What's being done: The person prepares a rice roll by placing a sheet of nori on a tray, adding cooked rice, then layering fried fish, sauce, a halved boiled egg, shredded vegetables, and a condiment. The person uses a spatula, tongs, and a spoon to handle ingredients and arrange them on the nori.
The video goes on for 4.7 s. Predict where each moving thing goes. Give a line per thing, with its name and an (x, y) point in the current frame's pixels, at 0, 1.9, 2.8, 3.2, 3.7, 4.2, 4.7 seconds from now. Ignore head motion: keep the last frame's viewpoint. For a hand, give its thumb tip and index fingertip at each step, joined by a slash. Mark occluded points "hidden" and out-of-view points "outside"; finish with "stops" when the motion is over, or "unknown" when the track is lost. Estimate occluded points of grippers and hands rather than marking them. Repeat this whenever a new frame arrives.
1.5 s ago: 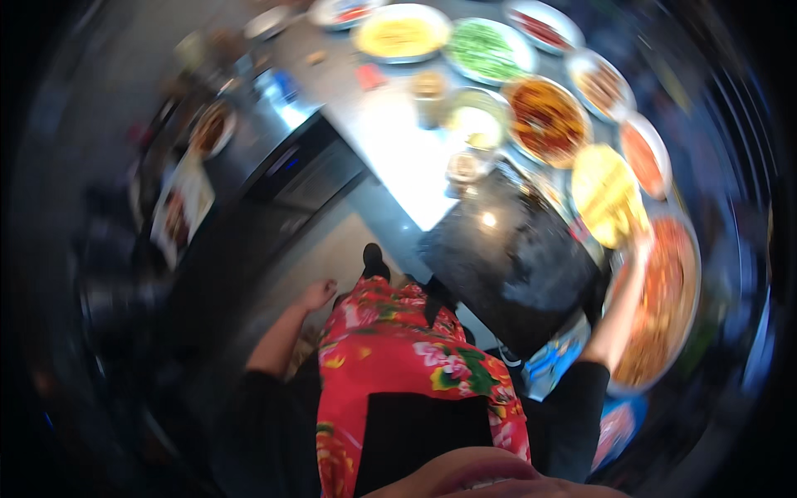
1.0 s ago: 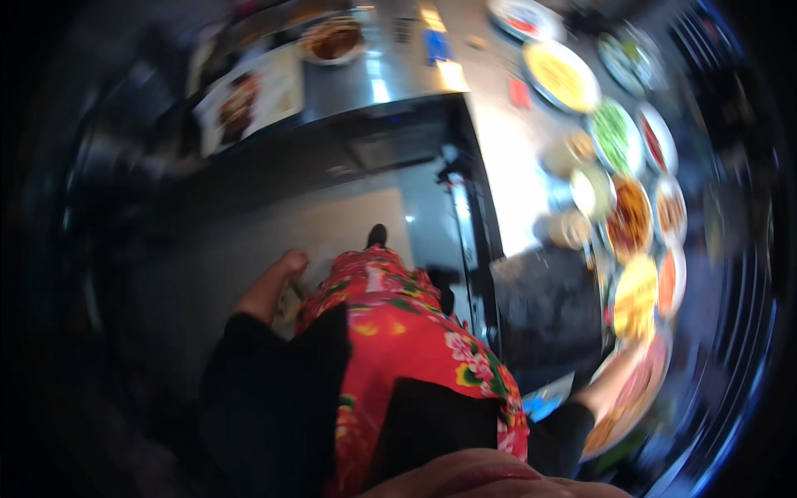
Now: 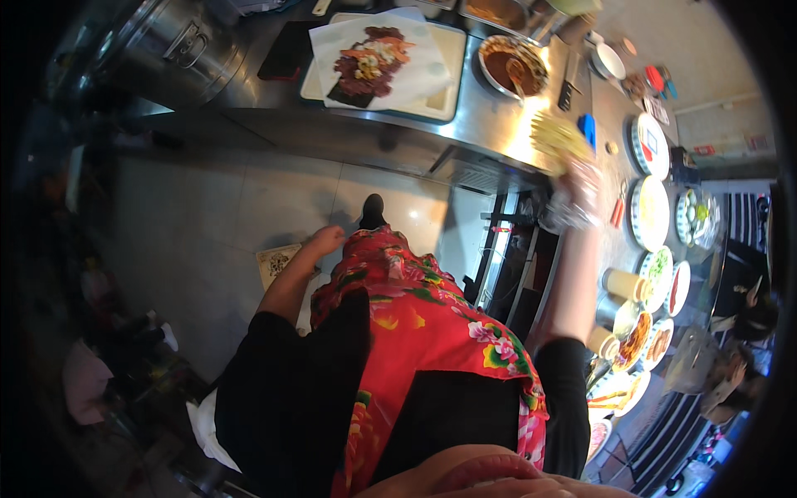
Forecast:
handful of yellow shredded potato: (557, 139) hidden (306, 96) stops
handful of green shredded cucumber: hidden (648, 293) (402, 76) (325, 82) stops
handful of orange crispy shreds: hidden hidden hidden hidden (479, 36) (469, 34) (406, 30)
left hand: (343, 239)/(341, 234) (377, 213)/(373, 216) (290, 243)/(292, 240) (257, 273)/(261, 274) (250, 262)/(254, 262) (244, 251)/(250, 249) (232, 248)/(236, 246)
right hand: (558, 149)/(563, 133) (652, 287)/(655, 285) (416, 87)/(406, 65) (330, 83)/(326, 67) (492, 43)/(492, 41) (470, 36)/(473, 32) (396, 34)/(399, 26)

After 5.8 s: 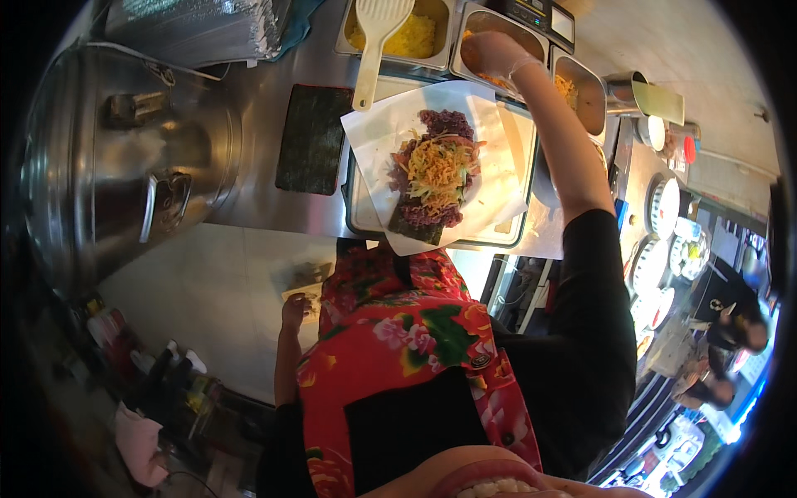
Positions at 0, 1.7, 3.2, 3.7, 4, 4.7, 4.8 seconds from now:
handful of golden meat floss: (473, 52) (442, 150) hidden hidden hidden hidden hidden
pale mayonnaise squeeze bottle: (658, 102) (658, 102) (658, 102) (653, 83) (640, 67) (684, 78) (706, 95)
left hand: (304, 296)/(305, 292) (307, 286)/(310, 287) (631, 86)/(664, 68) (646, 93)/(664, 68) (629, 85)/(642, 50) (675, 101)/(686, 70) (691, 122)/(707, 79)
right hand: (473, 56)/(476, 56) (433, 52)/(431, 48) (539, 171)/(530, 154) (550, 243)/(543, 232) (547, 239)/(541, 228) (549, 244)/(543, 235) (569, 233)/(564, 223)

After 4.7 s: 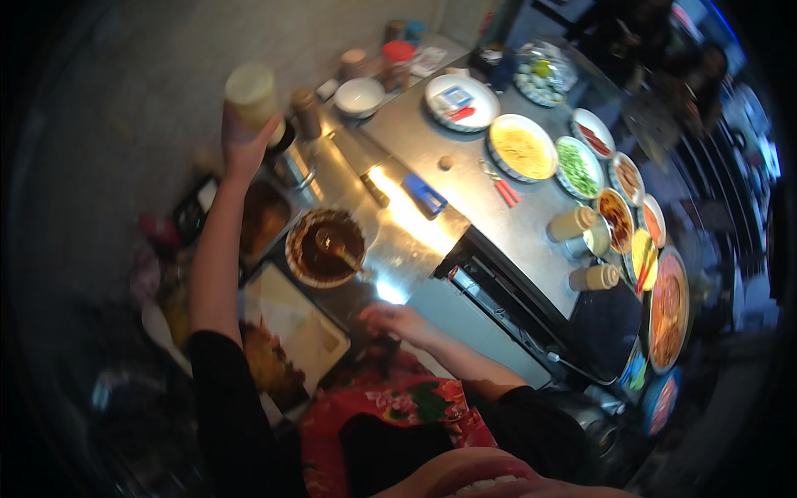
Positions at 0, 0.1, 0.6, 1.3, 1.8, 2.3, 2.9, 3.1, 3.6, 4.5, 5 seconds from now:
pale mayonnaise squeeze bottle: (252, 102) (219, 126) (186, 338) (167, 317) (191, 252) (249, 113) (242, 127) stops
purple rice roll with nori and fillings: (271, 364) (271, 364) (271, 364) (271, 364) (271, 364) (271, 364) (266, 372) (263, 373) (251, 373) (253, 371) (257, 367)
white wrapping paper sheet: (286, 345) (286, 345) (286, 345) (286, 345) (286, 345) (286, 345) (275, 352) (272, 354) (254, 364) (266, 361) (264, 354)
left hand: (280, 117)/(248, 93) (257, 142)/(206, 118) (216, 362)/(185, 347) (192, 337)/(177, 324) (201, 360)/(171, 345) (301, 422)/(316, 415) (296, 415)/(301, 409) (291, 416)/(295, 410) (256, 379)/(257, 370) (264, 376)/(245, 358) (276, 374)/(253, 352)
right hand: (372, 321)/(363, 320) (363, 304)/(355, 302) (220, 364)/(199, 338) (200, 330)/(187, 314) (202, 286)/(202, 252) (261, 138)/(270, 117) (242, 298)/(243, 284) (246, 316)/(247, 301) (253, 358)/(250, 349) (248, 343)/(252, 343) (236, 319)/(235, 313)

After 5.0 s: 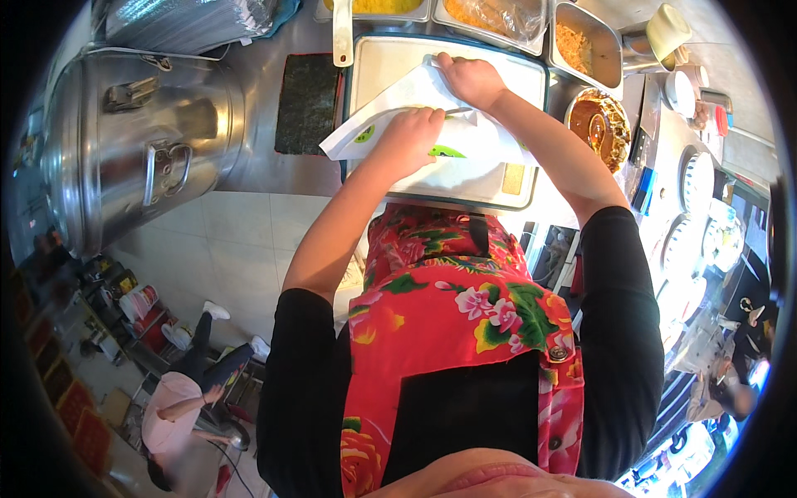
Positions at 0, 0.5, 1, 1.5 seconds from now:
left hand: (434, 159)/(441, 119) (427, 151)/(434, 121) (430, 122)/(435, 101) (431, 105)/(427, 93)
right hand: (446, 72)/(446, 65) (445, 151)/(445, 106) (451, 129)/(449, 107) (442, 143)/(438, 98)

